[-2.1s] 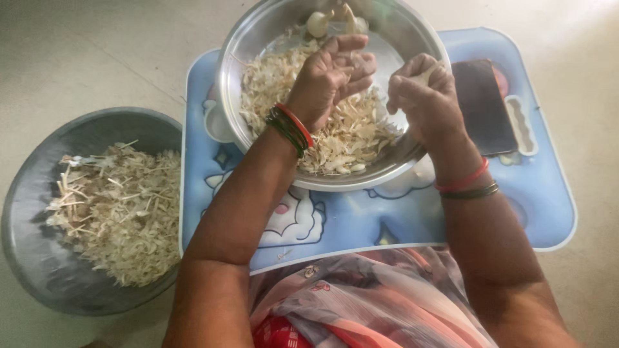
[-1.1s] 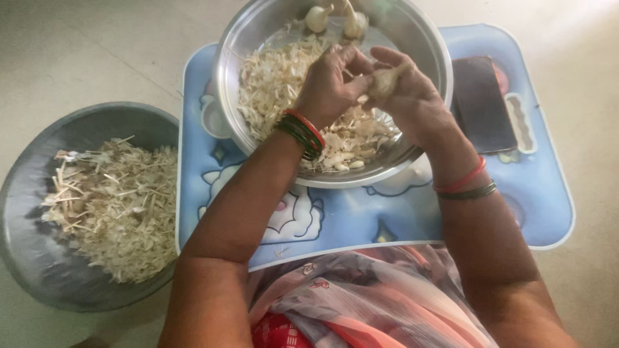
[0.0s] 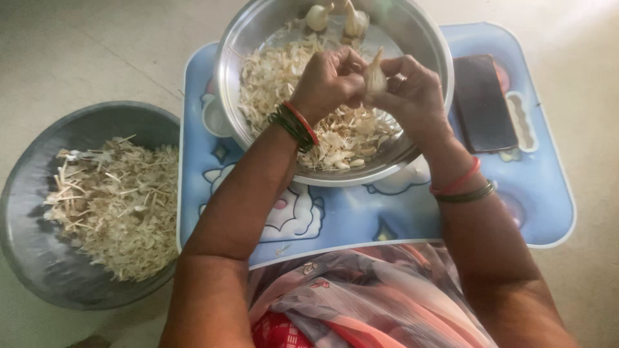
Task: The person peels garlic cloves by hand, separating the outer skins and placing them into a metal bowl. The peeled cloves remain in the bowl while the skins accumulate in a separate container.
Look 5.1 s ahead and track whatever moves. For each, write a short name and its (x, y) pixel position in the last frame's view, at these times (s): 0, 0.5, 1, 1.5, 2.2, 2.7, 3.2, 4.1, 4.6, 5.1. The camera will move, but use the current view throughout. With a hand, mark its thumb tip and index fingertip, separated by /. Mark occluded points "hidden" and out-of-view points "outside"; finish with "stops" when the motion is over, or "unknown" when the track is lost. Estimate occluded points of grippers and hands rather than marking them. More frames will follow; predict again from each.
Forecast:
garlic bulb with stem: (375, 79) (376, 79) (374, 78) (376, 77) (387, 67) (382, 74) (388, 70) (378, 74) (376, 81) (389, 68)
left hand: (359, 79)/(366, 72) (362, 79)/(367, 75) (359, 77)/(368, 72) (373, 85)/(372, 72) (369, 76)/(373, 62) (369, 79)/(372, 71) (363, 66)/(369, 63) (364, 59)/(371, 72) (368, 64)/(363, 64) (366, 61)/(376, 49)
right hand: (368, 94)/(375, 71) (364, 95)/(375, 71) (363, 93)/(377, 71) (360, 92)/(385, 73) (397, 72)/(389, 52) (370, 86)/(383, 70) (384, 78)/(388, 53) (374, 89)/(382, 72) (374, 92)/(382, 73) (404, 82)/(404, 50)

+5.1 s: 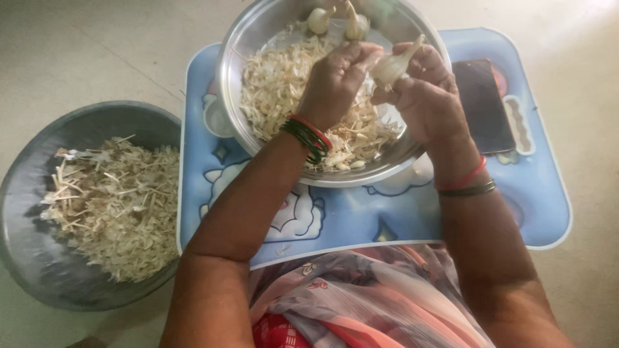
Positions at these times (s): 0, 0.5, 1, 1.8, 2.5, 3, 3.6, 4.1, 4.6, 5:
garlic bulb with stem: (391, 68) (390, 72) (383, 69) (385, 68) (377, 75) (379, 72) (387, 65) (386, 70) (379, 68) (381, 72)
left hand: (368, 61)/(378, 49) (358, 61)/(357, 58) (375, 71)/(375, 62) (365, 66)/(371, 62) (366, 79)/(367, 71) (375, 72)/(370, 69) (367, 63)/(372, 59) (370, 77)/(368, 67) (366, 67)/(363, 58) (369, 79)/(372, 65)
right hand: (406, 82)/(406, 50) (397, 85)/(398, 51) (377, 83)/(382, 56) (386, 80)/(386, 51) (374, 89)/(374, 63) (374, 88)/(377, 64) (386, 79)/(384, 59) (385, 83)/(382, 65) (372, 88)/(378, 59) (370, 92)/(380, 66)

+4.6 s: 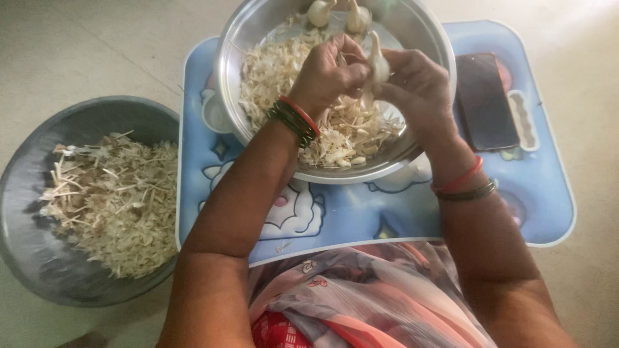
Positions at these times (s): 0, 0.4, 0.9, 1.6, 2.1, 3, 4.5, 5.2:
left hand: (365, 66)/(362, 57) (368, 78)/(371, 63) (359, 69)/(363, 64) (372, 77)/(369, 69) (360, 77)/(368, 68) (374, 75)/(367, 77) (371, 68)/(372, 64) (354, 68)/(362, 62)
right hand: (371, 87)/(377, 57) (369, 91)/(379, 64) (369, 93)/(374, 65) (368, 89)/(384, 65) (362, 91)/(378, 68) (363, 91)/(383, 73) (373, 82)/(380, 67) (369, 79)/(375, 68)

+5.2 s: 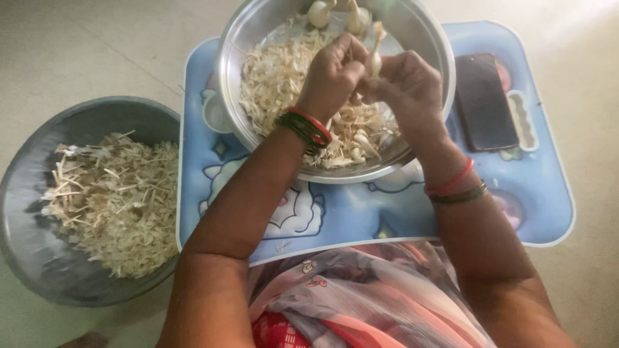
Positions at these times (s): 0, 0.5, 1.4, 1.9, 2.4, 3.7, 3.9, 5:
garlic bulb with stem: (373, 62) (382, 65) (372, 67) (384, 66) (388, 69) (381, 63) (376, 60) (412, 37)
left hand: (355, 68)/(363, 62) (359, 61)/(370, 58) (374, 64)/(370, 55) (369, 66)/(372, 69) (381, 65)/(370, 74) (370, 65)/(370, 64) (375, 62)/(369, 63) (365, 47)/(370, 31)
right hand: (370, 79)/(376, 68) (386, 72)/(385, 63) (373, 84)/(377, 78) (393, 74)/(393, 67) (399, 74)/(397, 68) (388, 73)/(390, 71) (387, 73)/(388, 71) (411, 61)/(416, 54)

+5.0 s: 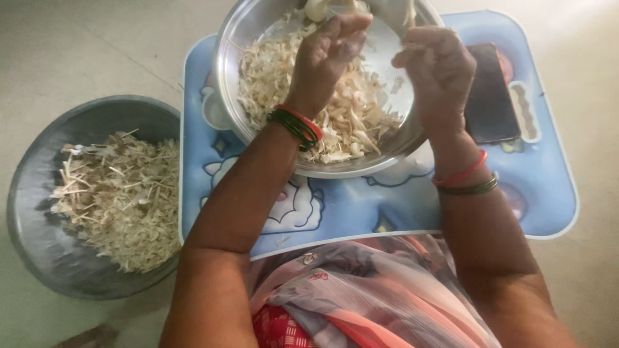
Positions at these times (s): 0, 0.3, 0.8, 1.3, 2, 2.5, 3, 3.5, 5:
garlic bulb with stem: (410, 26) (350, 48) hidden hidden hidden hidden hidden hidden hidden
garlic bulb with stem: (357, 8) (357, 8) (357, 8) (373, 22) (405, 56) (375, 85) (369, 85) (414, 62) (381, 76)
left hand: (362, 37)/(367, 21) (340, 25)/(348, 29) (125, 85)/(91, 62) (394, 163)/(397, 119) (366, 61)/(353, 59) (365, 77)/(374, 63) (362, 68)/(364, 66) (353, 67)/(364, 49) (390, 94)/(385, 64)
right hand: (409, 51)/(414, 44) (368, 80)/(381, 45) (373, 106)/(366, 105) (364, 41)/(365, 3) (395, 76)/(399, 44) (371, 93)/(378, 67) (364, 93)/(376, 69) (416, 70)/(418, 44) (398, 66)/(370, 50)

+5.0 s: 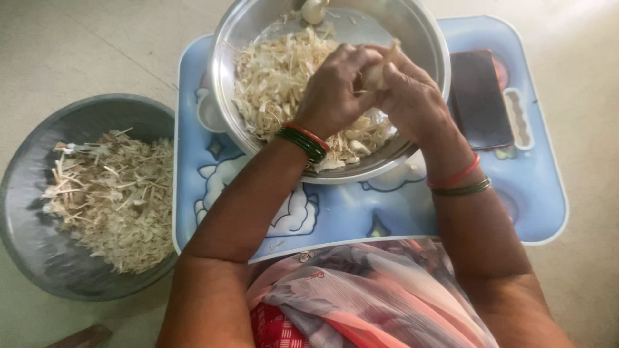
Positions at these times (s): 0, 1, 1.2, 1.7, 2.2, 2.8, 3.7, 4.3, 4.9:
garlic bulb with stem: (377, 74) (370, 72) (369, 73) (374, 74) (370, 76) (374, 73) (382, 62) (381, 58) (382, 66)
left hand: (385, 94)/(381, 64) (352, 72)/(365, 59) (362, 67)/(365, 57) (358, 75)/(363, 66) (357, 80)/(361, 73) (370, 72)/(361, 70) (381, 80)/(377, 53) (372, 66)/(361, 44) (366, 75)/(365, 68)
right hand: (393, 66)/(366, 49) (363, 86)/(374, 65) (365, 89)/(374, 65) (367, 88)/(378, 68) (363, 91)/(375, 74) (369, 88)/(380, 66) (394, 71)/(388, 57) (386, 74)/(384, 43) (373, 85)/(376, 52)

